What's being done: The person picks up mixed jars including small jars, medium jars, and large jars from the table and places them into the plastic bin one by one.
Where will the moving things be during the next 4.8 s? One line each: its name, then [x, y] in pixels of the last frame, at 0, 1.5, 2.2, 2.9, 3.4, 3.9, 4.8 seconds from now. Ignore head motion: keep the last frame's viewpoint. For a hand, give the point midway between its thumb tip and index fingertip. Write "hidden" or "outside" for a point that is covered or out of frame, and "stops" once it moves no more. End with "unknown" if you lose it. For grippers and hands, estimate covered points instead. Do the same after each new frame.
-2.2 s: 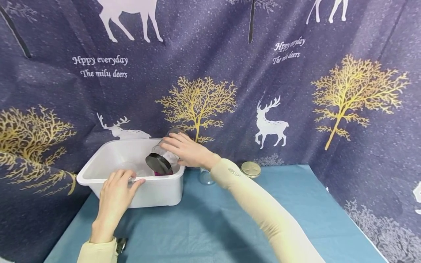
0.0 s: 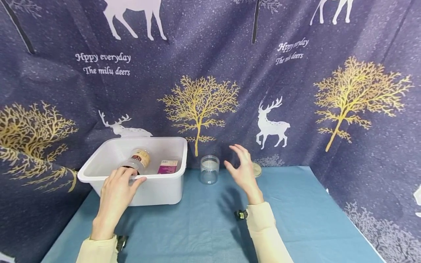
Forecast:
clear jar with gold lid: [254, 174] [250, 176] [251, 175] [245, 165] [235, 158] [206, 150] [168, 152]
right hand: [226, 155] [253, 172] [254, 172] [247, 164] [236, 158] [207, 150] [168, 152]

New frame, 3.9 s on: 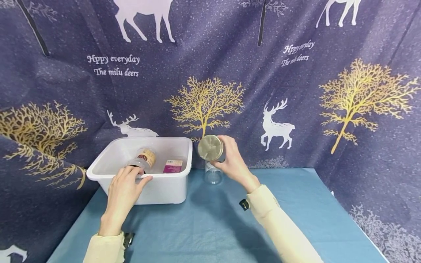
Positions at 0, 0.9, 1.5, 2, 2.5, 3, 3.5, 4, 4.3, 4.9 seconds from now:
clear jar with gold lid: [212, 149] [175, 151] [163, 160] stops
clear jar with transparent top: [213, 172] [213, 172] [213, 172] [213, 172] [213, 172] [214, 169] [215, 169] [219, 162] [220, 155] [203, 143]
right hand: [213, 150] [174, 151] [179, 143] [202, 141] [213, 157] [214, 166] [216, 166] [219, 161] [220, 156] [203, 145]

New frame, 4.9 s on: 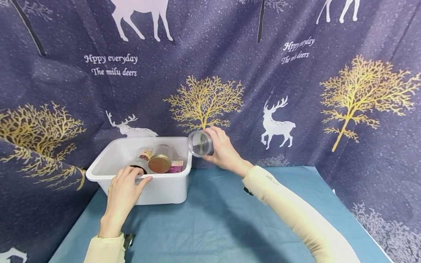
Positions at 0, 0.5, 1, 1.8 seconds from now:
clear jar with transparent top: [201, 144] [182, 137] [160, 147] [148, 154]
right hand: [202, 144] [184, 138] [160, 147] [147, 155]

